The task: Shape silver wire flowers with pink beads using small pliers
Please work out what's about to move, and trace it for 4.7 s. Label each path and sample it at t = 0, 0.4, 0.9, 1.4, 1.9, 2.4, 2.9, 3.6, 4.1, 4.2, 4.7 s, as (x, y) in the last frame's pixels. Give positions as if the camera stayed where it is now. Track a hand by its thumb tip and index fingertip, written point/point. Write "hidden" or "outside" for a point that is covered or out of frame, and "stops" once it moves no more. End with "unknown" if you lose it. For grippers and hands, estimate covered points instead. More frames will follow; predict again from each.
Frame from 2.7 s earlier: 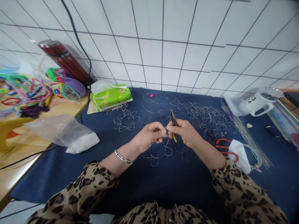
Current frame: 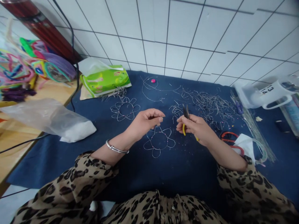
small yellow-handled pliers: (187, 118) (181, 135) (173, 144) (174, 142) (174, 141) (175, 140) (175, 140) (172, 142) (175, 140) stops
short bent silver wire piece: (164, 118) (164, 122) (165, 122) (168, 125) (169, 126) (170, 126) (170, 127) (165, 130) (165, 131) (167, 132) (168, 132)
left hand: (163, 120)/(165, 117) (163, 121)/(165, 121) (163, 120)/(163, 122) (165, 123)/(165, 124) (166, 123)/(168, 125) (166, 124)/(168, 126) (166, 125)/(167, 127) (164, 124)/(163, 128) (165, 125)/(166, 129) (166, 127)/(167, 131) (165, 131)/(170, 131)
right hand: (183, 118)/(179, 121) (179, 135)/(176, 143) (171, 145)/(170, 157) (172, 142)/(171, 154) (172, 142)/(171, 154) (172, 142)/(172, 153) (172, 142)/(173, 153) (170, 147)/(174, 155) (177, 145)/(183, 146) stops

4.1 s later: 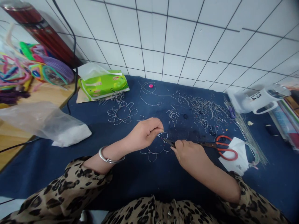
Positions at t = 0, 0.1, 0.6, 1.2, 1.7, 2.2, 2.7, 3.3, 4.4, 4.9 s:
small yellow-handled pliers: (171, 144) (172, 144) (172, 145) (175, 144) (175, 142) (177, 133) (181, 132) (169, 148) (169, 150) (170, 151)
left hand: (161, 129)/(162, 133) (162, 131)/(163, 134) (161, 134)/(167, 134) (162, 132)/(164, 133) (161, 130)/(161, 132) (164, 136)/(165, 138) (167, 133)/(166, 135) (161, 127)/(162, 127) (162, 130)/(164, 130) (161, 128)/(161, 128)
right hand: (173, 148)/(179, 149) (174, 150)/(179, 150) (173, 150)/(178, 150) (175, 149)/(180, 149) (173, 147)/(181, 153) (171, 139)/(172, 142) (172, 136)/(173, 140) (168, 152)/(167, 167) (168, 155)/(170, 166) (168, 155)/(172, 163)

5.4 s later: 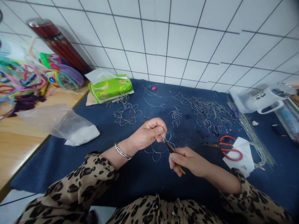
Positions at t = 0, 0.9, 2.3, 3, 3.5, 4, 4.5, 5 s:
small yellow-handled pliers: (171, 150) (171, 153) (184, 144) (185, 144) (180, 147) (179, 147) (178, 148) (173, 154)
short bent silver wire piece: (164, 136) (164, 138) (171, 142) (171, 144) (171, 135) (171, 137) (170, 138) (159, 129)
left hand: (163, 129)/(164, 131) (164, 131)/(165, 133) (168, 138)/(172, 138) (173, 140)/(173, 142) (166, 135)/(171, 135) (162, 136)/(171, 138) (163, 136)/(171, 139) (157, 127)/(161, 129)
right hand: (171, 155)/(173, 168) (171, 159)/(173, 173) (177, 150)/(174, 152) (178, 144)/(179, 149) (178, 150)/(179, 164) (177, 151)/(179, 167) (177, 151)/(179, 167) (172, 158)/(176, 171)

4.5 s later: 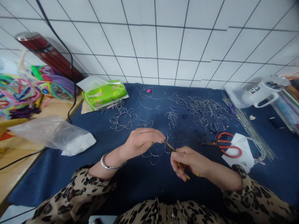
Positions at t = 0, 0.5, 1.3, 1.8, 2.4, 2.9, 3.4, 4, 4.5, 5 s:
small yellow-handled pliers: (173, 150) (169, 156) (172, 150) (172, 150) (173, 150) (172, 150) (172, 150) (169, 151) (159, 137) (166, 127)
short bent silver wire piece: (164, 140) (152, 132) (162, 139) (163, 139) (163, 139) (163, 139) (162, 139) (150, 131) (150, 127) (156, 115)
left hand: (157, 139)/(164, 142) (150, 131)/(153, 132) (155, 139)/(162, 142) (155, 139)/(163, 142) (156, 139)/(163, 142) (157, 141)/(164, 143) (155, 139)/(162, 143) (145, 129)/(148, 129) (145, 125)/(151, 125) (155, 113)/(160, 114)
right hand: (172, 153)/(176, 170) (167, 160)/(173, 173) (171, 154)/(174, 170) (171, 153)/(174, 169) (171, 153)/(174, 168) (171, 152)/(174, 168) (170, 154)/(174, 168) (168, 158)/(172, 169) (158, 139)/(161, 152) (164, 128)/(164, 140)

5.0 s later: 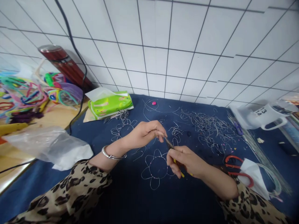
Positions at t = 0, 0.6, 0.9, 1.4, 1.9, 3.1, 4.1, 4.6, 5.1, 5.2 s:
small yellow-handled pliers: (172, 148) (169, 154) (178, 144) (176, 143) (176, 144) (179, 142) (177, 145) (177, 145) (193, 133) (187, 137)
short bent silver wire piece: (162, 135) (155, 135) (158, 135) (161, 137) (161, 139) (164, 140) (163, 141) (162, 141) (163, 137) (164, 138)
left hand: (162, 133)/(166, 134) (157, 136)/(159, 138) (161, 134)/(162, 137) (162, 136)/(164, 138) (161, 136)/(165, 139) (160, 138)/(166, 139) (157, 140)/(166, 143) (157, 139)/(166, 141) (157, 135)/(162, 136) (158, 135)/(163, 137)
right hand: (170, 150)/(169, 164) (168, 159)/(171, 168) (176, 148)/(183, 149) (177, 147)/(184, 148) (177, 148)/(183, 149) (179, 145)/(184, 145) (177, 148)/(183, 148) (177, 148)/(183, 150) (186, 135)/(191, 144) (184, 139)/(190, 147)

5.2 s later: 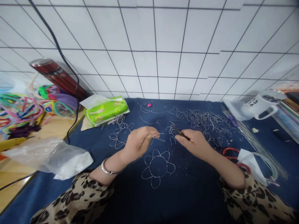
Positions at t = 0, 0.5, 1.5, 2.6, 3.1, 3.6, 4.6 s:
small yellow-handled pliers: (181, 134) (176, 142) (174, 142) (168, 146) (170, 145) (169, 146) (170, 148)
left hand: (152, 135)/(157, 136) (152, 139)/(159, 141) (154, 138)/(159, 139) (156, 133)/(158, 134) (156, 130)/(156, 133) (159, 132)/(159, 135) (156, 132)/(158, 134)
right hand: (178, 136)/(185, 143) (173, 147)/(183, 150) (172, 146)/(181, 149) (166, 150)/(170, 162) (170, 148)/(177, 148) (171, 148)/(177, 147) (167, 152)/(176, 157)

